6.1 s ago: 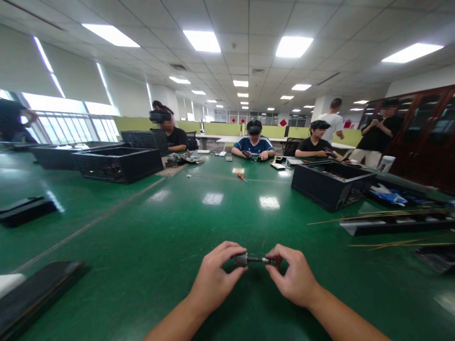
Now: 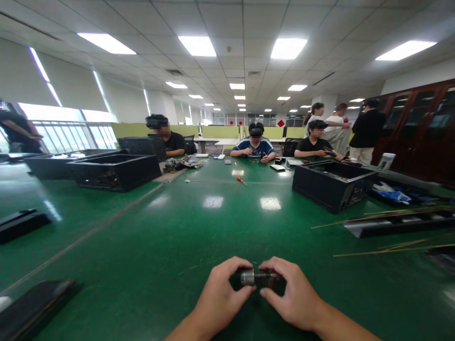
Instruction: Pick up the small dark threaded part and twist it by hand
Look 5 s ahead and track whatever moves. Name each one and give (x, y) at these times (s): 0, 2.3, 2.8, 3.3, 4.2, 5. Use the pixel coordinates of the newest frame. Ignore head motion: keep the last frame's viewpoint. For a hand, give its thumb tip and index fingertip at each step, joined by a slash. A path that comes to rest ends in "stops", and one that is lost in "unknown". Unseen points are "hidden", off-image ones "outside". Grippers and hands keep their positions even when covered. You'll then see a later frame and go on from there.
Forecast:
small dark coil spring: (264, 278) (263, 277) (265, 280) (267, 278) (265, 275) (275, 271)
left hand: (249, 287)/(253, 275) (252, 287)/(253, 272) (252, 287)/(256, 275) (252, 289)/(255, 272) (246, 283)/(251, 269) (244, 277)/(248, 264)
right hand: (268, 294)/(260, 275) (285, 281)/(279, 247) (264, 290)/(261, 282) (265, 285)/(262, 281) (268, 282)/(267, 279) (272, 279)/(271, 275)

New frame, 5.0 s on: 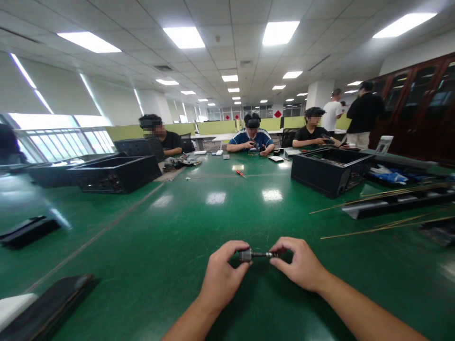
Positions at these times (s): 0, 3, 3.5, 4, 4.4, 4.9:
metal cylinder head with dark shaft: (247, 255) hidden hidden (162, 271) (251, 259) (255, 268)
small dark coil spring: (274, 254) hidden hidden hidden (264, 259) (268, 265)
right hand: (272, 261)/(271, 258) (270, 309)/(255, 288) (271, 312)/(255, 290) (261, 297)/(251, 271) (267, 279)/(261, 243) (267, 275)/(263, 268)

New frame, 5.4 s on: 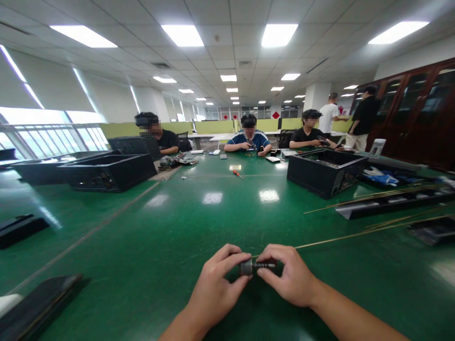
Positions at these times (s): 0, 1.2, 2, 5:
metal cylinder head with dark shaft: (247, 267) (243, 264) (240, 262) (95, 338)
small dark coil spring: (262, 266) (263, 262) (273, 255) hidden
left hand: (245, 271)/(253, 259) (242, 269)/(249, 255) (240, 265)/(246, 252) unknown
right hand: (260, 273)/(259, 270) (267, 269)/(266, 267) (270, 263)/(270, 263) (265, 287)/(254, 277)

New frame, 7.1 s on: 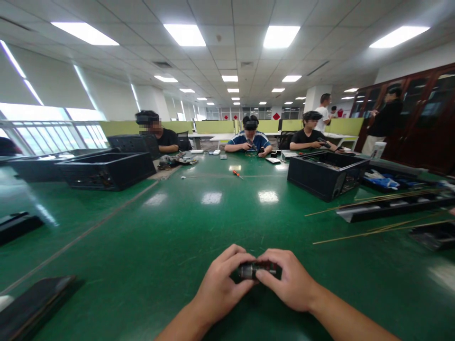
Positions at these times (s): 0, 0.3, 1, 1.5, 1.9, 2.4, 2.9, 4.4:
metal cylinder head with dark shaft: (247, 271) (248, 267) (246, 266) (243, 263) (242, 264) (241, 261) (239, 258) (97, 325)
small dark coil spring: (262, 270) (262, 267) (262, 266) (266, 262) (267, 260) (271, 257) (273, 251) (278, 260)
left hand: (252, 277)/(257, 264) (253, 274)/(254, 259) (249, 271)/(251, 260) (246, 267)/(249, 258) (245, 268)/(247, 256) (244, 266)/(245, 254) (243, 262)/(242, 251) (281, 270)/(286, 256)
right hand: (258, 273)/(257, 273) (259, 272)/(257, 272) (260, 268)/(259, 272) (263, 267)/(261, 268) (265, 267)/(263, 265) (267, 264)/(264, 261) (271, 256)/(269, 254) (277, 263)/(276, 270)

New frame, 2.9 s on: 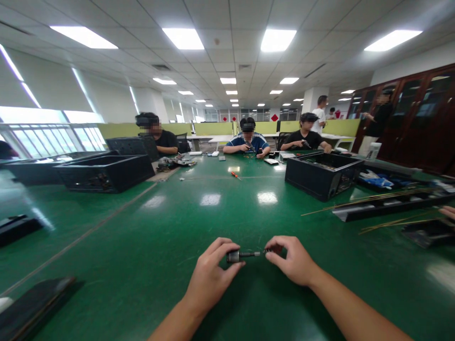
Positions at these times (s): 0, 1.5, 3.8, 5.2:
metal cylinder head with dark shaft: (235, 256) (99, 322) (128, 285) (243, 268)
small dark coil spring: (269, 250) (274, 258) (124, 273) (260, 267)
left hand: (240, 261)/(240, 250) (277, 268)/(282, 255) (150, 277)/(147, 269) (249, 275)/(254, 262)
right hand: (268, 255)/(266, 254) (273, 262)/(272, 269) (268, 267)/(259, 260) (257, 275)/(255, 271)

